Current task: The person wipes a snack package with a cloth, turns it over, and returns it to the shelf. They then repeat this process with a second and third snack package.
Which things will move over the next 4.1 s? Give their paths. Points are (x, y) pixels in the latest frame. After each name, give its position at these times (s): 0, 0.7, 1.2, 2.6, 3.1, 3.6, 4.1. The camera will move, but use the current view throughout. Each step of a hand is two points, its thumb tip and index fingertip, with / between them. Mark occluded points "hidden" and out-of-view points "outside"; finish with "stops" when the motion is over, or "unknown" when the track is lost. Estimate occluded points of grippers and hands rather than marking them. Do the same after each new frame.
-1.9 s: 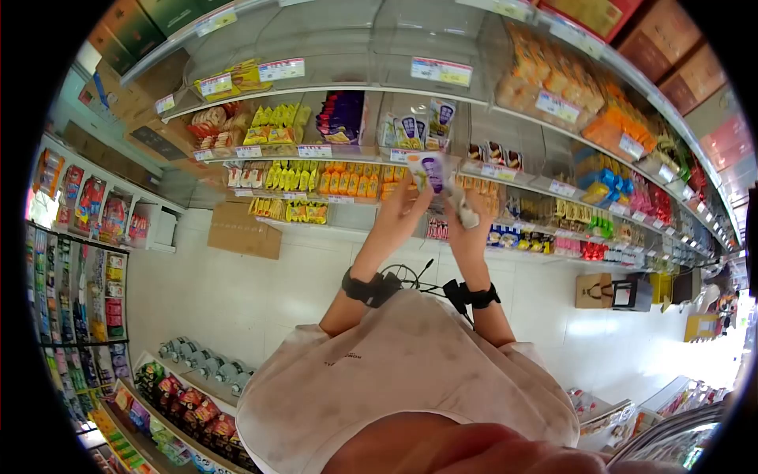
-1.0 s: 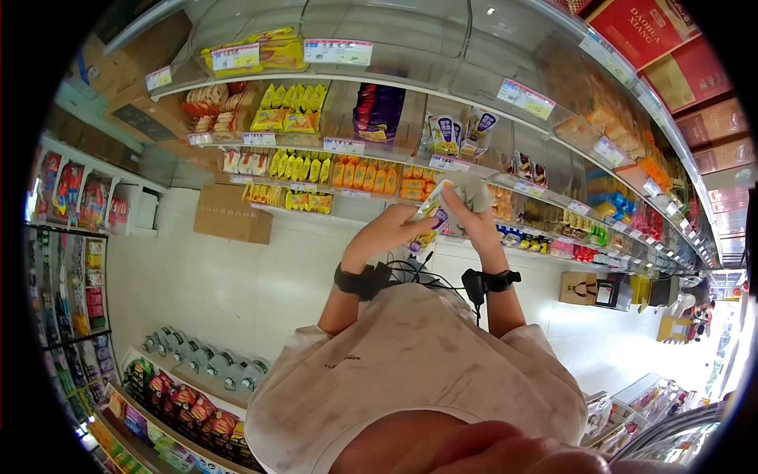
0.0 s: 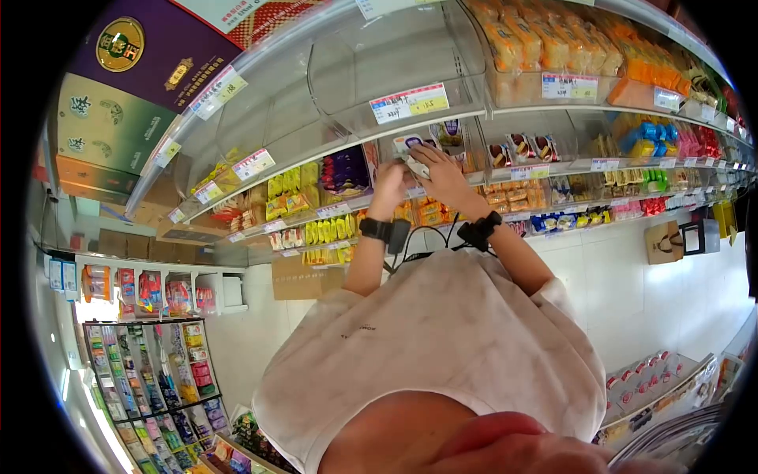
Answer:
grey wiping cloth: (417, 166) (454, 141) (474, 147) (500, 247) (546, 261) (571, 267) (559, 274)
white and purple snack packet: (410, 152) (428, 158) hidden hidden hidden hidden hidden
white and purple snack packet: hidden hidden (392, 146) (456, 232) (494, 246) (556, 251) (531, 245)
left hand: (407, 162)/(415, 160) (426, 134)/(424, 136) (405, 140)/(407, 152) (456, 241)/(453, 235) (510, 262)/(503, 251) (556, 266)/(548, 252) (531, 252)/(528, 254)
right hand: (419, 173)/(413, 151) (446, 143)/(448, 133) (473, 136)/(467, 143) (473, 247)/(476, 227) (532, 266)/(528, 248) (557, 269)/(558, 247) (545, 275)/(539, 261)

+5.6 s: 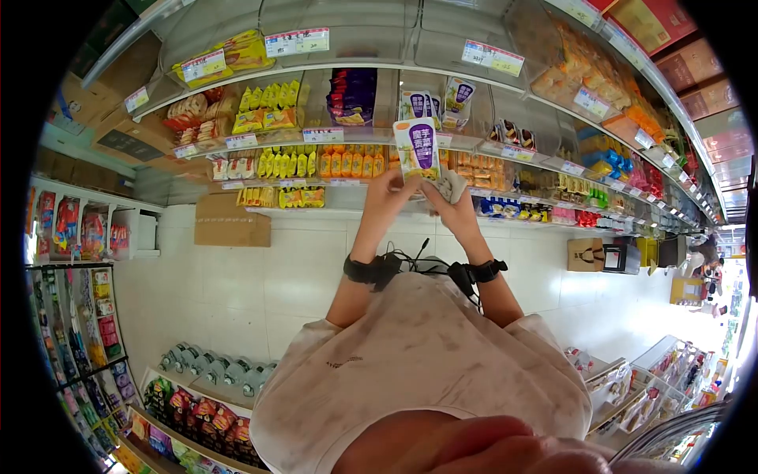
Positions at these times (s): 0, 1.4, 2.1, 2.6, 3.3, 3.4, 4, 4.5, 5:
grey wiping cloth: (448, 186) (479, 96) (469, 100) (502, 117) (442, 170) (429, 176) (483, 200) (578, 214) (578, 228)
white and purple snack packet: (417, 150) (420, 106) hidden hidden hidden hidden hidden hidden hidden
white and purple snack packet: hidden hidden hidden (447, 102) (413, 173) (399, 181) (468, 156) (568, 188) (576, 188)
left hand: (418, 180)/(418, 183) (431, 118)/(424, 109) (457, 100)/(452, 96) (457, 97)/(455, 95) (398, 148)/(396, 145) (380, 156)/(378, 151) (476, 171)/(481, 172) (567, 189)/(553, 194) (586, 198)/(573, 195)
right hand: (426, 188)/(426, 173) (473, 90)/(475, 89) (469, 106)/(479, 96) (490, 110)/(493, 108) (419, 167)/(421, 160) (404, 180)/(406, 171) (471, 198)/(478, 156) (568, 214)/(564, 203) (571, 226)/(583, 201)

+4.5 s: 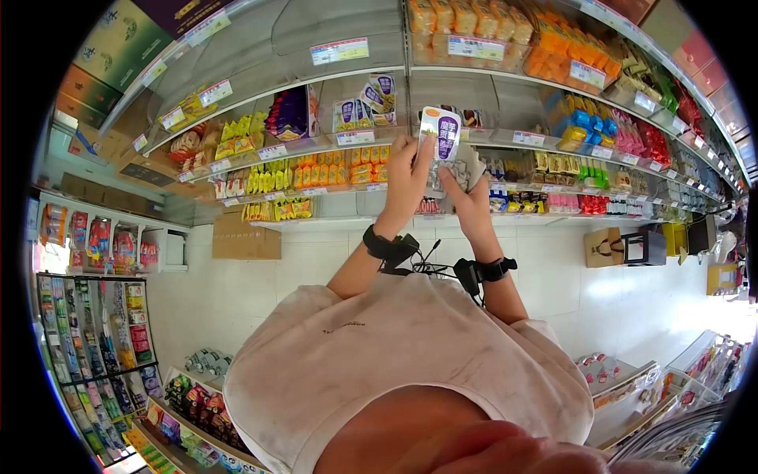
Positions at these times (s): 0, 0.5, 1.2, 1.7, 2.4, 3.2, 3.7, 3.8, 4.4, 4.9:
grey wiping cloth: (464, 169) (481, 189) (419, 176) (349, 151) (295, 177) (347, 114) (368, 91) (368, 90) (381, 91) (319, 145)
white and purple snack packet: (439, 142) (464, 142) (396, 137) (326, 163) (297, 151) (347, 103) hidden hidden hidden hidden
white and purple snack packet: hidden hidden hidden hidden hidden hidden hidden hidden (349, 98) (288, 150)
left hand: (432, 143)/(426, 154) (471, 148)/(478, 154) (390, 148)/(390, 153) (321, 177)/(327, 174) (284, 151)/(306, 148) (342, 94)/(348, 100) (355, 85)/(354, 88) (359, 88)/(361, 90) (341, 98)/(345, 100) (272, 129)/(274, 124)
right hand: (443, 170)/(443, 161) (472, 188)/(477, 155) (397, 180)/(398, 172) (333, 146)/(336, 142) (308, 186)/(291, 159) (349, 125)/(350, 103) (371, 95)/(373, 86) (370, 91)/(372, 82) (371, 95)/(373, 85) (302, 157)/(311, 154)

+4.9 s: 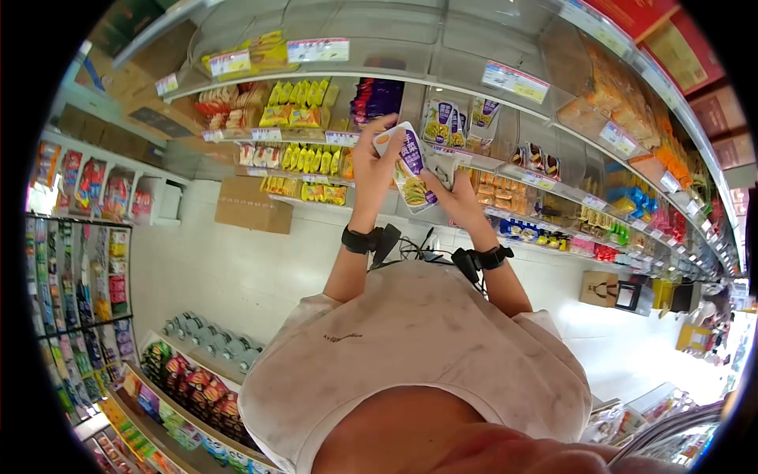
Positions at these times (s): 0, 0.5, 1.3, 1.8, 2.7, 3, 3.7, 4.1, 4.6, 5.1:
grey wiping cloth: (443, 169) (410, 174) (578, 230) (579, 238) (576, 222) (569, 202) (609, 247) (599, 240) (592, 240) (529, 233)
white and purple snack packet: (409, 166) (400, 171) (559, 214) (583, 204) (565, 203) (569, 239) (593, 236) (584, 233) (572, 220) (526, 190)
left hand: (404, 136)/(401, 127) (401, 181)/(401, 156) (552, 215)/(546, 192) (586, 217)/(576, 215) (560, 207)/(565, 198) (575, 252)/(574, 225) (584, 243)/(576, 230) (590, 237)/(581, 233) (582, 222)/(578, 215) (518, 189)/(527, 181)
right hand: (422, 179)/(426, 174) (417, 181)/(428, 150) (564, 220)/(561, 209) (567, 235)/(588, 209) (566, 236)/(580, 202) (592, 209)/(567, 196) (602, 241)/(598, 230) (594, 249)/(603, 223) (584, 237)/(575, 235) (519, 237)/(533, 201)

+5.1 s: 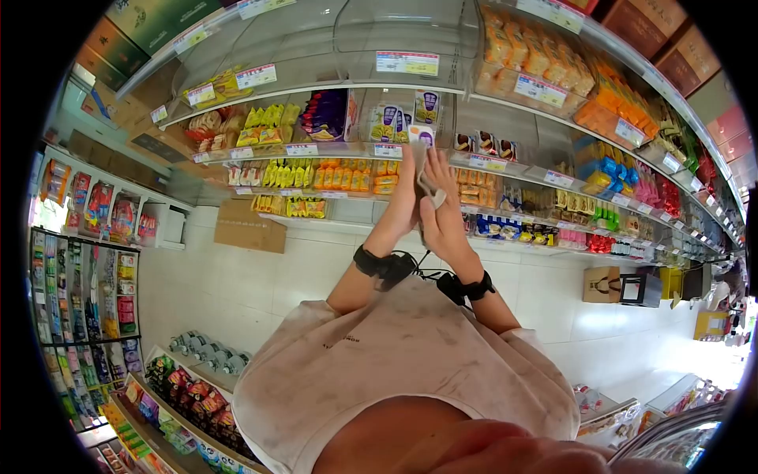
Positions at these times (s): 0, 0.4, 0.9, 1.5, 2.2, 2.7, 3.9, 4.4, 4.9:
grey wiping cloth: (431, 192) (422, 165) (364, 174) (318, 191) (358, 174) (345, 176) (426, 133) (408, 141) (385, 112)
white and purple snack packet: (422, 152) (418, 187) (377, 194) (354, 196) (352, 190) (359, 200) (397, 122) (386, 123) (386, 123)
left hand: (408, 151)/(434, 149) (398, 200)/(403, 184) (335, 200)/(345, 190) (309, 189)/(327, 176) (312, 185)/(322, 178) (329, 187)/(330, 195) (409, 124)/(419, 129) (387, 119)/(394, 131) (342, 144)/(352, 151)
right hand: (422, 198)/(428, 159) (420, 159)/(415, 163) (360, 156)/(364, 155) (328, 200)/(312, 178) (359, 171)/(366, 164) (335, 171)/(338, 170) (422, 153)/(435, 130) (411, 151)/(420, 138) (380, 118)/(390, 100)

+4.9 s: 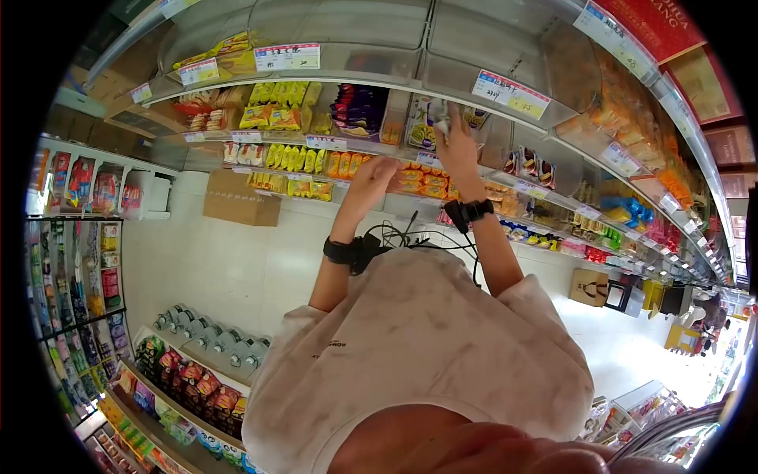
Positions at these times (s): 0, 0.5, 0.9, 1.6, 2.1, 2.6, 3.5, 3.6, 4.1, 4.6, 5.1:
grey wiping cloth: (442, 121) (433, 132) (479, 145) (492, 116) (519, 146) (414, 159) (373, 239) (415, 224) (518, 283) (562, 272) (581, 273)
white and purple snack packet: hidden hidden hidden (474, 114) (473, 116) (390, 169) (333, 215) (384, 190) (528, 231) (560, 254) (565, 273)
left hand: (394, 162)/(402, 167) (429, 153)/(434, 161) (475, 111)/(473, 109) (482, 115)/(481, 100) (492, 116)/(487, 110) (379, 149)/(384, 152) (290, 207)/(298, 195) (337, 212)/(327, 189) (515, 241)/(532, 224) (562, 266)/(553, 261) (554, 289)/(549, 286)
right hand: (436, 128)/(450, 108) (439, 137)/(442, 139) (476, 153)/(473, 146) (489, 116)/(495, 106) (513, 147)/(524, 134) (404, 164)/(404, 159) (375, 249)/(371, 223) (414, 240)/(412, 210) (506, 281)/(526, 258) (554, 282)/(558, 261) (573, 275)/(574, 263)

